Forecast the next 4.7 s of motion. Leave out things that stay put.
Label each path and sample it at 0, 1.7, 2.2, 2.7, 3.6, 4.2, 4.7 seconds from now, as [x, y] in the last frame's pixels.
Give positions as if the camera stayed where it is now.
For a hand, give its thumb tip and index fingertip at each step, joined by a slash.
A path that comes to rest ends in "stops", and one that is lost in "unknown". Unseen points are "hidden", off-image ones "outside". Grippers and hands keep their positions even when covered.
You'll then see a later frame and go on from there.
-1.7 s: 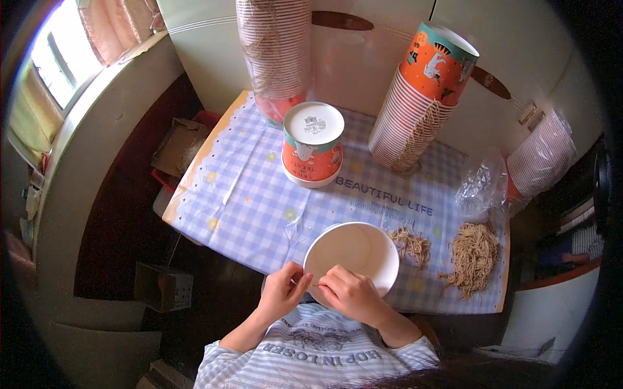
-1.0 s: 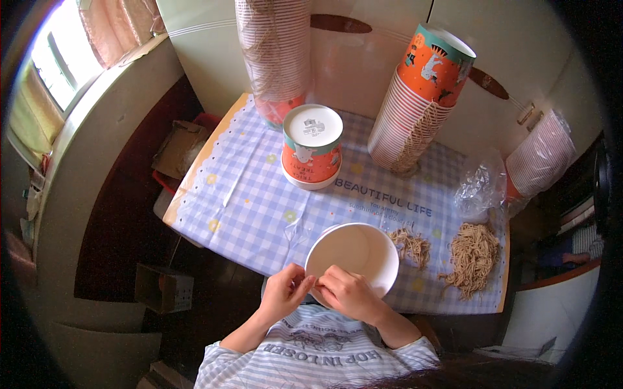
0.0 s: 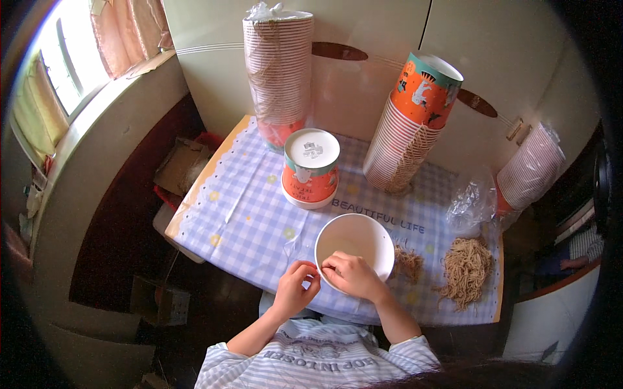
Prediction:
right hand: [325, 271]/[325, 267] [340, 274]/[337, 268] [334, 276]/[332, 270] [323, 287]/[325, 281] [324, 275]/[328, 272] stops

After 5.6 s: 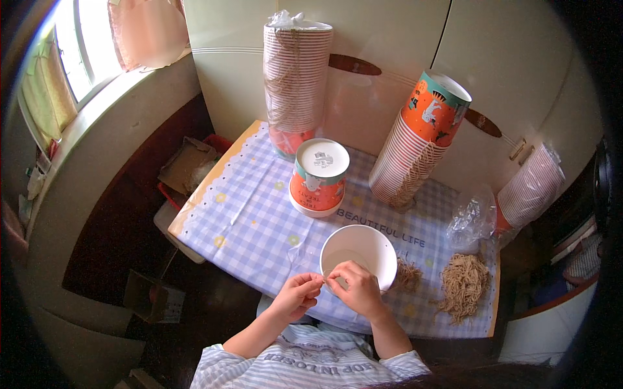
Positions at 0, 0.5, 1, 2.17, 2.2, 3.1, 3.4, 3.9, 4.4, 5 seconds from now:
left hand: [319, 278]/[321, 280] [318, 281]/[321, 283] [318, 281]/[321, 283] [319, 283]/[322, 285] [319, 284]/[322, 285] [323, 286]/[321, 284] [325, 289]/[322, 284] [324, 286]/[321, 283] stops

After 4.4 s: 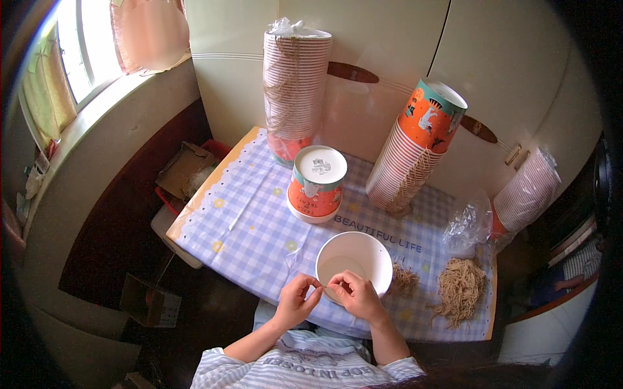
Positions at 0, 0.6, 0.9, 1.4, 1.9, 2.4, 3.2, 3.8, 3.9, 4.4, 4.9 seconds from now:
piece of brown twine: [325, 286] [323, 288] [323, 288] [326, 286] [324, 309] [321, 310] [314, 318] [333, 325] [346, 330] [341, 322] [335, 322]
left hand: [320, 290]/[318, 287] [318, 290]/[317, 286] [317, 290]/[315, 286] [319, 288]/[317, 285] [312, 304]/[310, 296] [314, 313]/[315, 308] [320, 302]/[319, 303] [304, 287]/[304, 283] [301, 285]/[307, 278] [311, 302]/[309, 298] [328, 299]/[329, 302]
right hand: [332, 287]/[332, 283] [326, 291]/[327, 286] [329, 290]/[330, 287] [332, 287]/[335, 284] [322, 322]/[325, 317] [313, 325]/[311, 323] [307, 336]/[308, 334] [342, 355]/[340, 346] [357, 357]/[352, 350] [362, 334]/[359, 333] [343, 337]/[342, 336]

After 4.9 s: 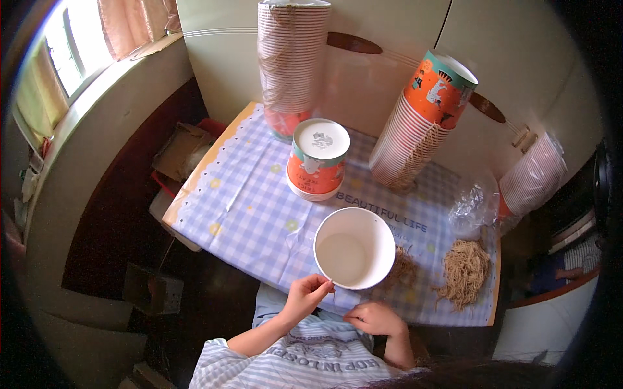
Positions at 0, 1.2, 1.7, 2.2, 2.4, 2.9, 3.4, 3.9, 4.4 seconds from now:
paper bucket with white interior: [354, 248] [351, 254] [359, 260] [359, 260] [359, 260] [359, 260] [355, 258] stops
piece of brown twine: [339, 305] [417, 282] [414, 263] [382, 254] [365, 249] [353, 227] [343, 223] stops
left hand: [331, 281]/[332, 284] [337, 296]/[344, 291] [382, 282]/[384, 267] [366, 261]/[368, 257] [346, 253]/[348, 248] [345, 232]/[345, 229] [329, 219]/[334, 218] [330, 221]/[335, 221] [334, 226]/[339, 222]
right hand: [347, 321]/[346, 319] [494, 258]/[496, 252] [445, 251]/[435, 228] [394, 253]/[390, 240] [375, 255]/[375, 241] [354, 230]/[355, 224] [347, 227]/[348, 225] stops

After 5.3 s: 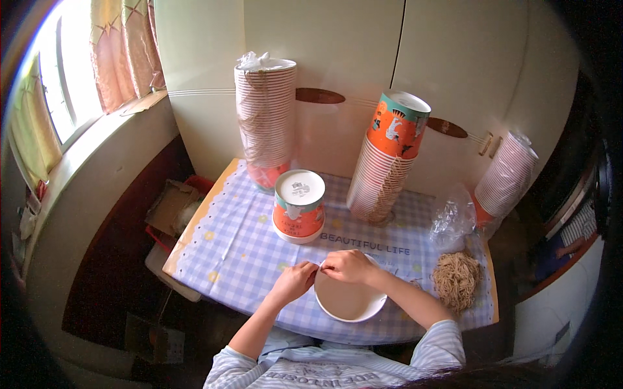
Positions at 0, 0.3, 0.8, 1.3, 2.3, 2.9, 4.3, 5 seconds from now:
piece of brown twine: [320, 267] [344, 253] [361, 260] [338, 283] [372, 272] [370, 274] stops
left hand: [314, 276]/[315, 271] [315, 297]/[315, 292] [302, 296]/[302, 298] [322, 290]/[323, 286] [312, 288]/[312, 287] [314, 290]/[308, 283] [312, 293]/[314, 286] [312, 290]/[315, 291]
right hand: [325, 270]/[325, 268] [324, 288]/[324, 284] [335, 293]/[335, 289] [330, 286]/[324, 281] [321, 304]/[323, 300] [318, 293]/[320, 283] stops

